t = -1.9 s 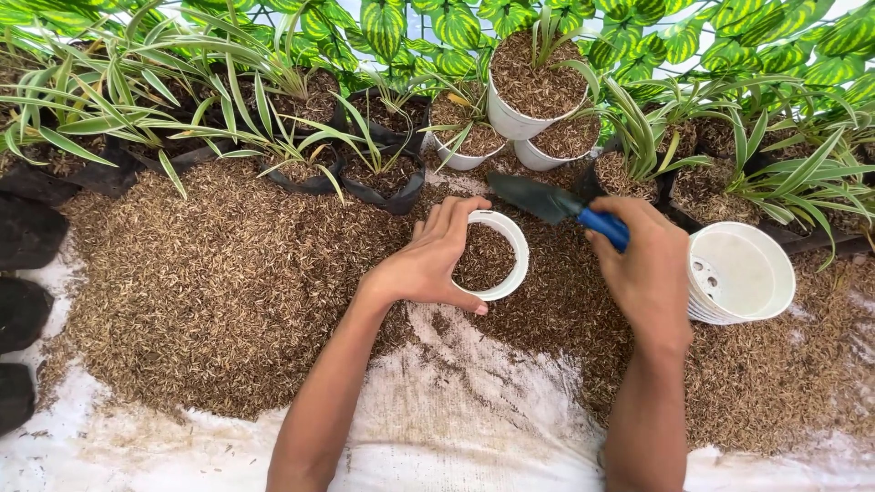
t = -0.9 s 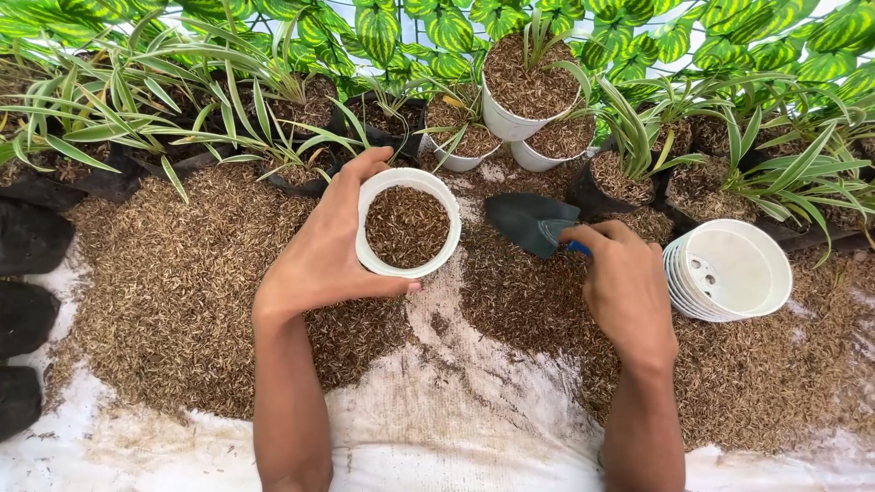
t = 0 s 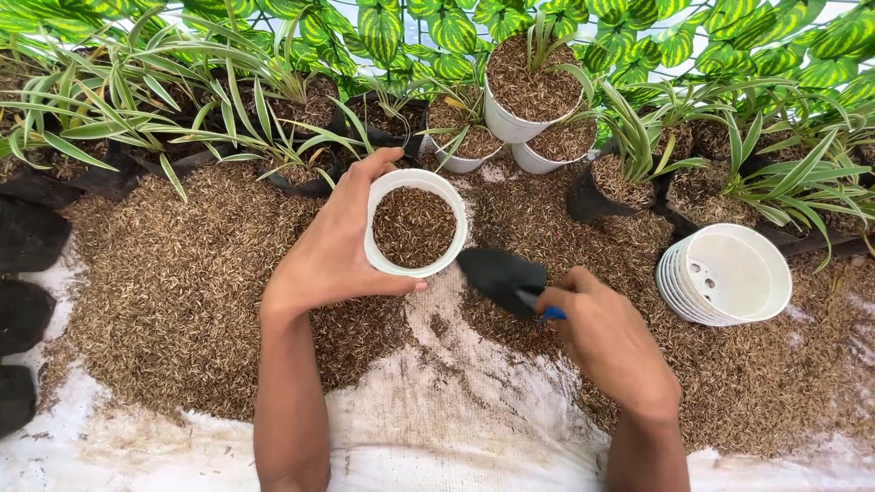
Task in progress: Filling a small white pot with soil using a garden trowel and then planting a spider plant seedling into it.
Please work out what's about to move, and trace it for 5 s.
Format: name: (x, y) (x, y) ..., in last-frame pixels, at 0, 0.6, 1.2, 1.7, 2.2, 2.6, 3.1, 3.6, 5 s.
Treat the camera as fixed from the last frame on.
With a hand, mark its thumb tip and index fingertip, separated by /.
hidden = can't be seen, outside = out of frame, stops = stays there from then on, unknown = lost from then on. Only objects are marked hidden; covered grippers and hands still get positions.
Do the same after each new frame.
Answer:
small white plastic pot: (414, 224) (423, 224) (433, 230) (431, 240) (434, 284) (472, 281) (475, 267) (474, 267) (482, 265)
garden trowel with blue handle: (517, 287) (520, 342) (512, 325) (554, 360) (573, 277) (620, 229) (587, 221) (597, 234) (598, 247)
left hand: (421, 287)/(399, 160) (430, 289)/(410, 157) (431, 293)/(428, 160) (427, 308)/(440, 180) (403, 335)/(455, 237) (464, 340)/(480, 231) (474, 325)/(481, 222) (476, 325)/(484, 219) (472, 329)/(489, 198)
right hand: (568, 316)/(541, 299) (551, 367)/(543, 337) (538, 359)/(544, 334) (590, 393)/(583, 367) (598, 312)/(605, 287) (645, 268)/(678, 238) (609, 257)/(623, 232) (625, 252)/(640, 239) (615, 253)/(629, 243)

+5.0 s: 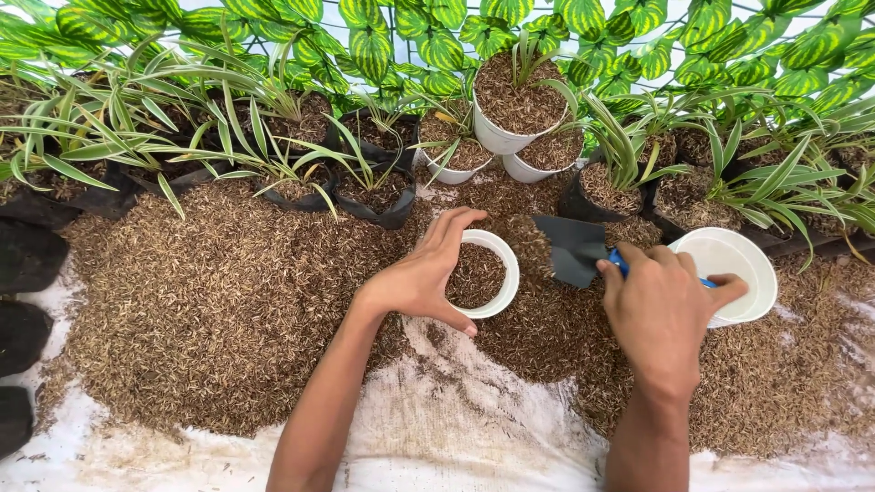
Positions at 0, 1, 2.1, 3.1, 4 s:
garden trowel with blue handle: (588, 254) (580, 236) (545, 260) (532, 257) (537, 279)
right hand: (604, 259)/(617, 250) (557, 248)/(552, 228) (526, 264)/(531, 264) (516, 253)/(519, 255) (518, 273)/(522, 279)

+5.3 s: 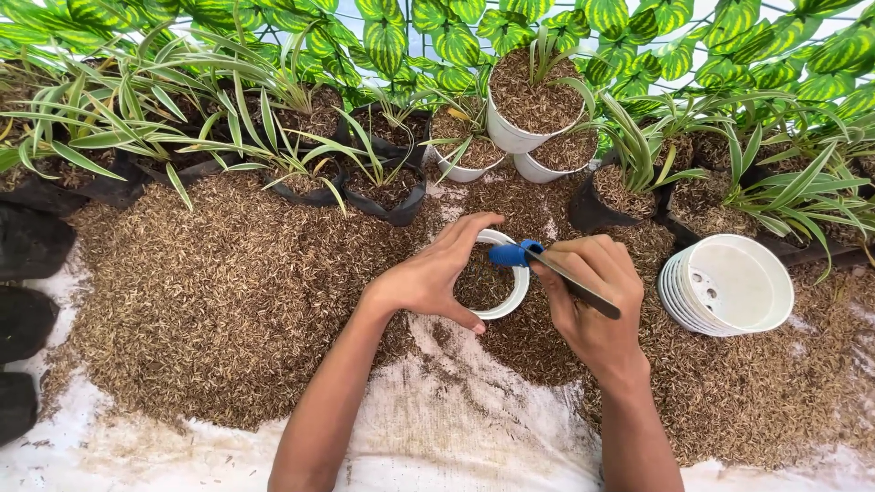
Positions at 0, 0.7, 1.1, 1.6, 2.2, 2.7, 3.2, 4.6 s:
small white plastic pot: (485, 275) (484, 273) (485, 273) (482, 272) (483, 274) (486, 275) (481, 264) (436, 238)
garden trowel with blue handle: (550, 268) (526, 282) (529, 292) (551, 284) (530, 288) (558, 251) (628, 409) (631, 410)
left hand: (478, 333)/(500, 214) (474, 336)/(491, 207) (475, 335)/(493, 209) (474, 333)/(494, 210) (479, 333)/(496, 213) (477, 336)/(492, 218) (469, 319)/(502, 200) (440, 299)/(445, 172)
right hand: (531, 256)/(536, 261) (520, 270)/(509, 267) (516, 286)/(513, 287) (541, 283)/(547, 286) (513, 286)/(513, 284) (586, 262)/(572, 241) (649, 452)/(665, 428) (657, 449)/(647, 427)

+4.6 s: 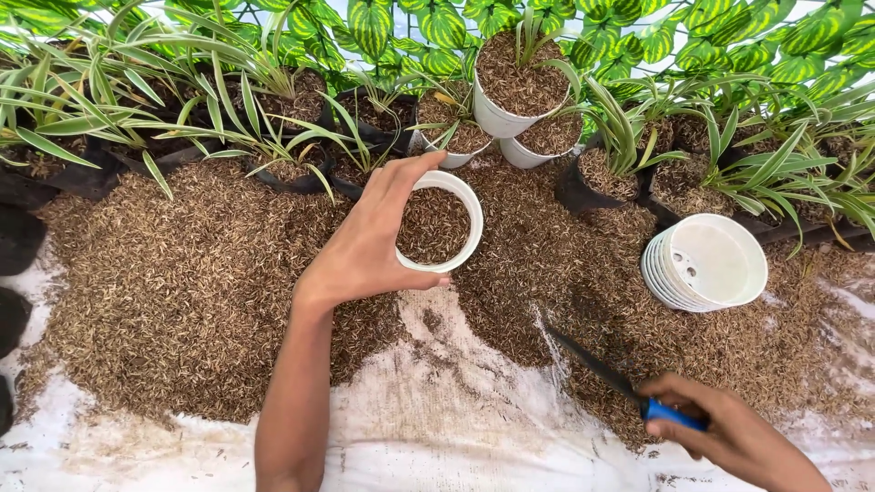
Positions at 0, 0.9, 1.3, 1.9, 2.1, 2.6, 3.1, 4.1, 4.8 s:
small white plastic pot: (432, 221) (433, 223) (430, 220) (433, 220) (445, 236) (478, 267) (478, 257) stops
garden trowel with blue handle: (622, 387) (529, 295) (519, 348) (510, 275) (551, 254) (601, 233) (595, 224) (597, 242) (593, 240)
left hand: (436, 284)/(441, 154) (436, 284)/(442, 155) (434, 282)/(440, 153) (437, 280)/(441, 153) (445, 296)/(462, 171) (474, 323)/(508, 219) (469, 312)/(484, 204) (475, 309)/(488, 198) (476, 311)/(488, 198)
right hand: (647, 423)/(637, 403) (555, 332)/(545, 308) (545, 377)/(531, 357) (525, 297)/(512, 283) (576, 283)/(559, 279) (627, 271)/(651, 224) (614, 260)/(619, 228) (636, 270)/(621, 226) (607, 261)/(611, 231)

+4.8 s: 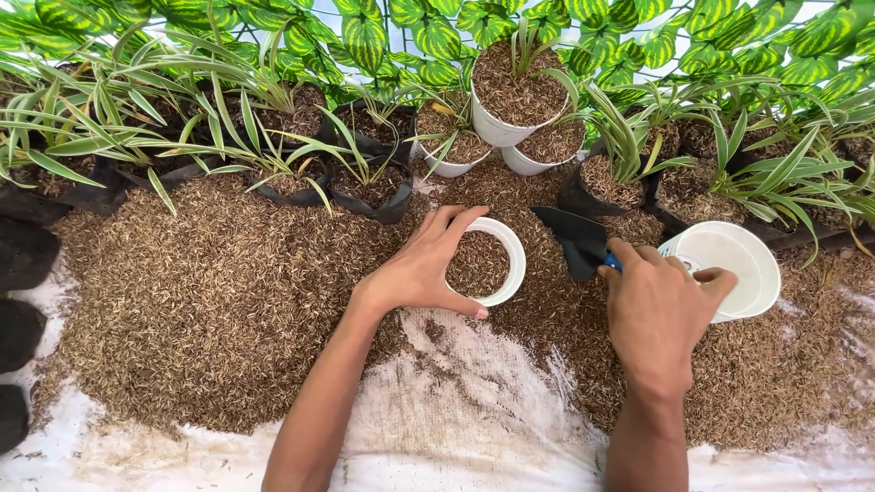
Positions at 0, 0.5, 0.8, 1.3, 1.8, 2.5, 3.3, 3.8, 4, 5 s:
garden trowel with blue handle: (591, 247) (588, 243) (598, 244) (585, 225) (582, 241) (578, 236) (597, 244) (589, 222) (617, 206) (545, 221)
left hand: (474, 320)/(484, 207) (472, 320)/(486, 207) (475, 321)/(470, 195) (480, 320)/(476, 201) (481, 319)/(476, 203) (476, 316)/(479, 204) (476, 319)/(469, 194) (479, 315)/(473, 198) (477, 314)/(476, 211) (477, 314)/(476, 213)
right hand: (605, 268)/(608, 237) (606, 255)/(612, 238) (618, 262)/(629, 243) (610, 256)/(605, 228) (619, 267)/(604, 235) (603, 248)/(606, 222) (606, 250)/(619, 241) (607, 232)/(622, 226) (603, 226)/(606, 210) (532, 226)/(530, 220)

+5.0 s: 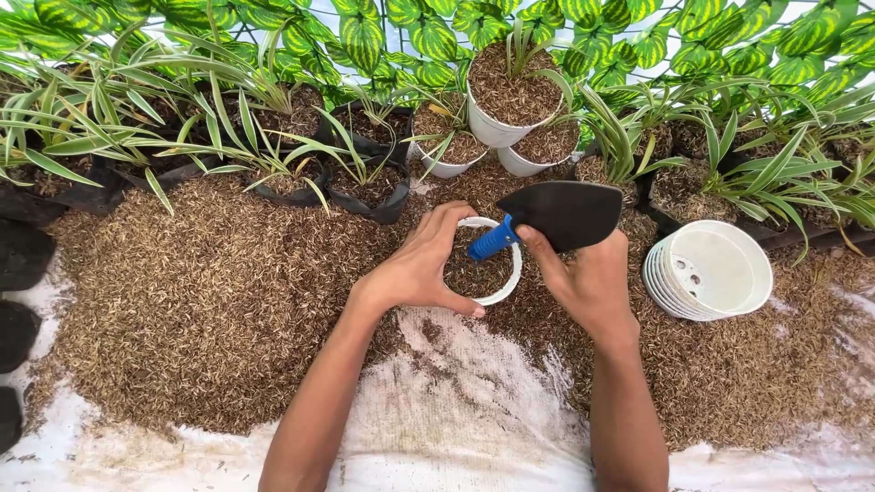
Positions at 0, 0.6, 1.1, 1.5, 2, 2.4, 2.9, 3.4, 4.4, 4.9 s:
garden trowel with blue handle: (543, 220) (542, 230) (528, 250) (546, 242) (541, 247) (553, 245) (540, 244) (535, 247) (548, 260) (543, 260)
right hand: (529, 225)/(527, 219) (522, 229)/(526, 224) (516, 252)/(517, 250) (539, 242)/(543, 246) (529, 247)/(531, 251) (540, 243)/(540, 248) (522, 241)/(522, 241) (523, 247)/(519, 246) (536, 262)/(535, 264) (527, 258)/(528, 259)

